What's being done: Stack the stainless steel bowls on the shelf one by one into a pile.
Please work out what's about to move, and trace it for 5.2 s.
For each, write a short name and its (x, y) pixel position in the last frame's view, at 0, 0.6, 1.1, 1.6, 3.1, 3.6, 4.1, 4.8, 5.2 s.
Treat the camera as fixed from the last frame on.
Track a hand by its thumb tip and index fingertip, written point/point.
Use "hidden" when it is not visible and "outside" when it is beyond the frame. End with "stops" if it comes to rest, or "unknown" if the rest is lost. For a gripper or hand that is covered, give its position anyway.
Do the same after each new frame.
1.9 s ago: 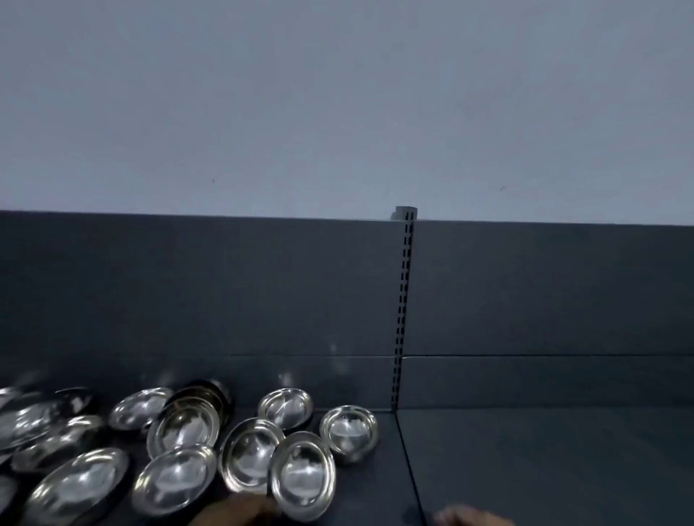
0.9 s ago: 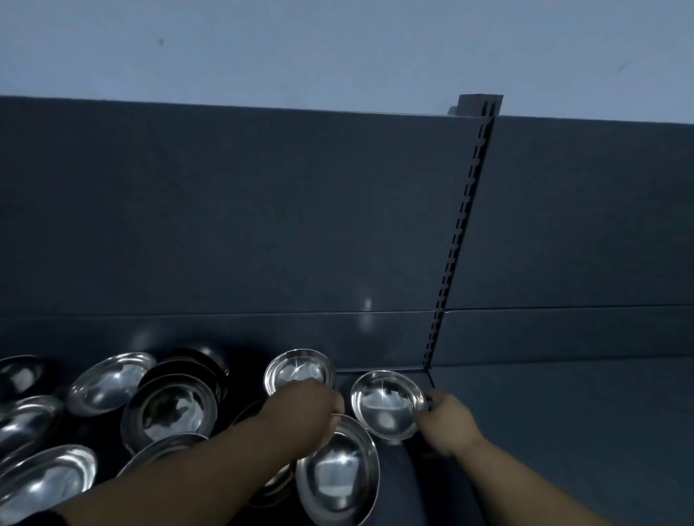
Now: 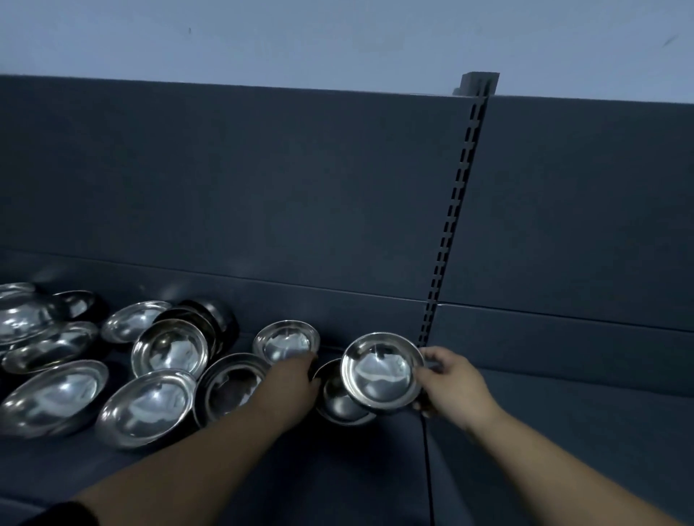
stainless steel bowl: (382, 372) (351, 381) (341, 384) (330, 411) hidden hidden hidden hidden hidden
stainless steel bowl: (340, 399) (335, 421) (335, 421) (335, 421) hidden hidden hidden hidden hidden
stainless steel bowl: (231, 390) (237, 402) (265, 347) (326, 372) hidden hidden hidden hidden hidden
stainless steel bowl: (286, 342) (286, 342) (286, 342) (286, 342) (326, 365) (364, 346) stops
stainless steel bowl: (146, 408) (146, 408) (146, 408) (146, 408) (146, 408) (146, 408) (146, 408) (115, 415) (111, 431)
left hand: (318, 376)/(319, 355) (242, 367)/(261, 350) (249, 324)/(251, 323) (302, 351)/(296, 352) (295, 363)/(287, 353) (342, 354)/(335, 332) (291, 399)/(281, 354) (29, 414)/(39, 369) (53, 426)/(72, 408)
right hand: (416, 369)/(406, 361) (382, 372)/(377, 372) (368, 381)/(368, 387) (368, 350)/(357, 366) (353, 425)/(374, 354) (380, 412)/(394, 337) (324, 446)/(336, 405) (159, 414)/(186, 375) (184, 417)/(206, 399)

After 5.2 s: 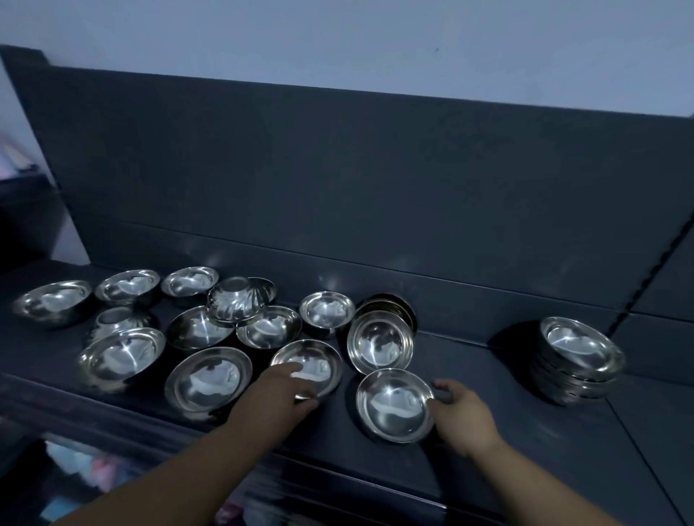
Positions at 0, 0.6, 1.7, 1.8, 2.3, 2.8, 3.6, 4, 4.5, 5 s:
stainless steel bowl: (396, 406) (402, 422) (402, 422) (402, 422) (402, 422) (402, 422) hidden hidden hidden hidden
stainless steel bowl: (307, 369) (397, 381) (392, 390) (392, 390) (392, 390) (392, 390) hidden hidden hidden hidden
stainless steel bowl: (380, 343) (380, 343) (426, 342) (436, 344) (444, 348) (458, 309) (393, 370) (416, 366) (491, 351) (491, 339)
stainless steel bowl: (385, 308) (385, 308) (385, 308) (385, 329) (384, 328) (377, 322) (395, 410) hidden hidden hidden
left hand: (321, 397)/(322, 383) (385, 416)/(386, 408) (361, 317)/(350, 298) (373, 319)/(358, 303) (360, 324)/(354, 314) (342, 324)/(343, 325) (380, 407)/(353, 345) (397, 438)/(388, 347) (486, 409)/(462, 336) (482, 393)/(454, 331)
right hand: (425, 399)/(428, 384) (441, 349)/(436, 367) (454, 340)/(451, 340) (466, 345)/(461, 344) (475, 353)/(472, 352) (490, 323)/(483, 327) (433, 359)/(429, 370) (437, 434)/(442, 381) (509, 415)/(518, 368) (509, 408)/(519, 350)

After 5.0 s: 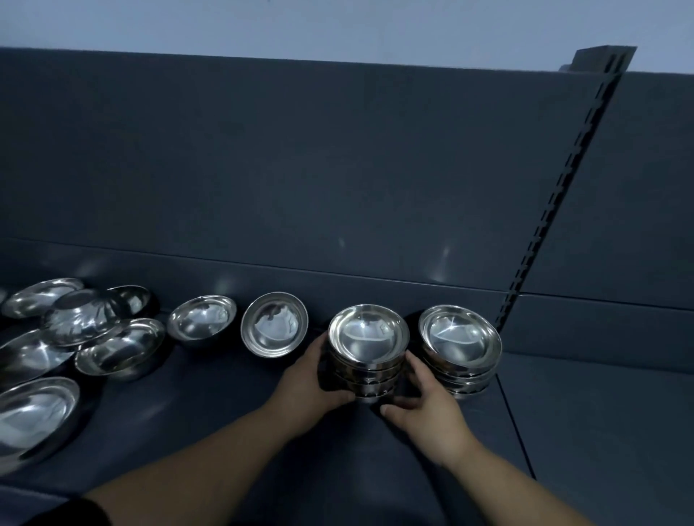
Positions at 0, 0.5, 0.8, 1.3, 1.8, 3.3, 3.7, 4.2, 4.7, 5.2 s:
stainless steel bowl: (120, 347) (120, 347) (120, 347) (120, 347) (120, 347) (120, 347) (120, 347) (116, 347) (114, 318) (70, 402)
swirl-patterned steel bowl: (85, 317) (85, 317) (85, 317) (85, 317) (85, 317) (84, 312) (97, 312) (88, 313) outside (4, 335)
stainless steel bowl: (33, 418) (33, 418) (33, 418) (56, 419) (92, 422) (55, 465) (55, 465) (55, 465) (55, 465) hidden
stainless steel bowl: outside outside outside outside outside (73, 415) (73, 415) (73, 415) (73, 415) hidden
left hand: (354, 401)/(332, 332) (286, 410)/(283, 355) (102, 395)/(103, 342) outside outside (99, 337)/(68, 284) (105, 339)/(83, 285) (95, 343)/(81, 291) (23, 312)/outside outside/(6, 311)
right hand: (381, 414)/(399, 347) (321, 447)/(333, 420) (162, 424)/(186, 386) (55, 414)/(87, 394) (119, 405)/(122, 402) (179, 350)/(178, 348) (155, 349)/(163, 364) (153, 350)/(149, 369) (160, 320)/(151, 329) (118, 370)/(130, 365)

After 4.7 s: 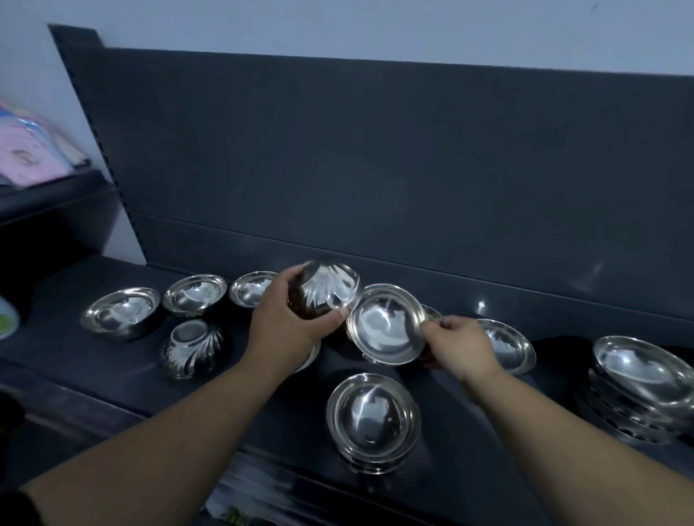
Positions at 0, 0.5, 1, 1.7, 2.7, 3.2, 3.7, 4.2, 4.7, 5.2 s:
stainless steel bowl: (387, 324) (374, 404) (373, 431) hidden hidden hidden hidden hidden hidden hidden
swirl-patterned steel bowl: (324, 290) (346, 334) (379, 353) (374, 389) (642, 455) (638, 439) stops
stainless steel bowl: (308, 356) (308, 356) (308, 356) (308, 356) (308, 356) (308, 356) (308, 356) (249, 354) (265, 348) (277, 366)
swirl-patterned steel bowl: (193, 348) (193, 348) (193, 348) (193, 348) (193, 348) (193, 348) (193, 348) (198, 348) (218, 349) (237, 333)
left hand: (349, 315)/(317, 269) (363, 367)/(328, 312) (356, 344)/(355, 334) (360, 415)/(335, 363) outside/(637, 442) outside/(570, 471) (372, 473)/(349, 405) (183, 376)/(167, 325) (214, 374)/(193, 314) (233, 359)/(214, 303)
right hand: (421, 330)/(415, 338) (404, 377)/(407, 373) (413, 332)/(418, 353) (417, 375)/(412, 392) outside outside (442, 508)/(443, 439) (273, 381)/(300, 344) (298, 360)/(323, 343) (313, 355)/(329, 322)

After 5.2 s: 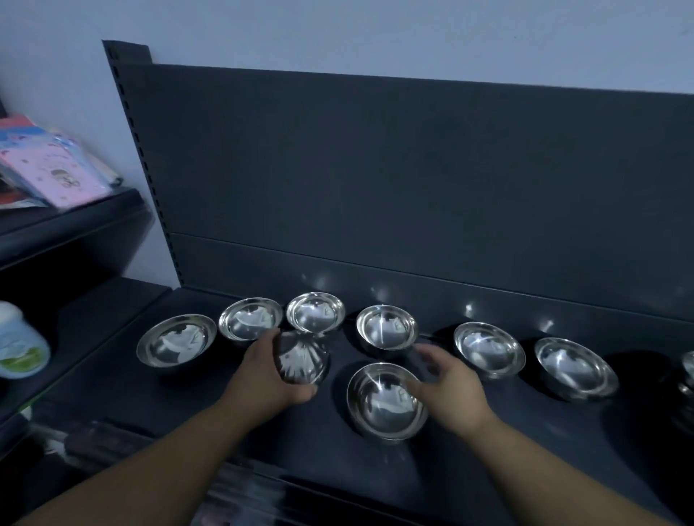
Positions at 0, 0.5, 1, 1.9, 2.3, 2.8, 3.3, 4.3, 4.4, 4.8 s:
stainless steel bowl: (489, 349) (489, 349) (489, 349) (489, 349) (489, 349) (489, 349) (474, 313) (414, 351) (418, 354) (496, 395)
stainless steel bowl: (386, 329) (386, 329) (386, 329) (396, 308) (407, 355) (404, 356) (405, 356) hidden hidden hidden
stainless steel bowl: (387, 401) (405, 417) (405, 417) hidden hidden hidden hidden hidden hidden hidden
swirl-patterned steel bowl: (299, 359) (375, 340) (373, 385) (374, 373) (396, 395) hidden hidden hidden hidden hidden
left hand: (316, 392)/(282, 329) (374, 344)/(355, 320) (349, 375)/(350, 378) (359, 364)/(352, 365) (367, 332)/(377, 359) (375, 355)/(373, 348) (369, 339)/(378, 352) (377, 335)/(387, 345) (381, 338)/(390, 343) (452, 373)/(455, 374)
right hand: (398, 384)/(408, 347) (409, 327)/(402, 315) (413, 341)/(417, 338) (425, 315)/(417, 322) (440, 352)/(439, 362) (491, 361)/(483, 385) (495, 337)/(475, 341) (447, 348)/(436, 355) (448, 355)/(439, 360) (535, 405)/(520, 409)

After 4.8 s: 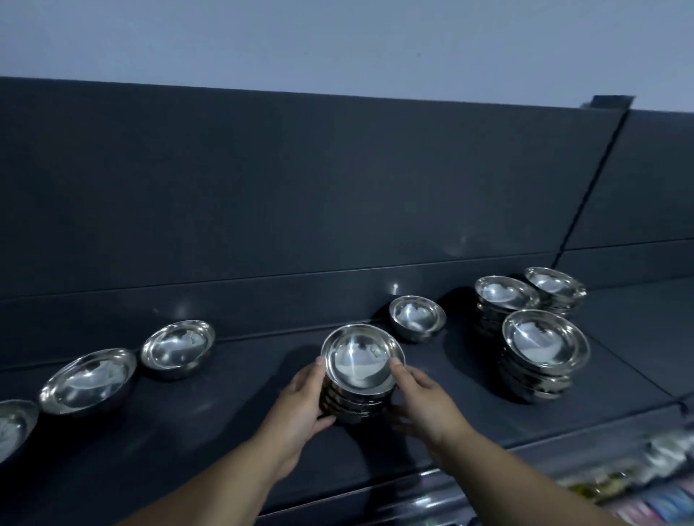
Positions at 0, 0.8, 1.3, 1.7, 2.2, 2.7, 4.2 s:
stainless steel bowl: (416, 318) (416, 318) (416, 318) (417, 313) (360, 312) (235, 414) (70, 479)
stainless steel bowl: (362, 359) (458, 346) (459, 344) (459, 344) (459, 344) (459, 344) hidden
left hand: (323, 354)/(328, 354) (432, 345)/(414, 345) (393, 331)/(380, 330) (397, 318)/(384, 319) (334, 328)/(336, 326) (194, 448)/(191, 437) outside
right hand: (390, 355)/(382, 363) (475, 344)/(477, 317) (468, 306)/(465, 299) (455, 296)/(453, 288) (406, 290)/(405, 275) (277, 395)/(276, 392) (120, 425)/(126, 442)

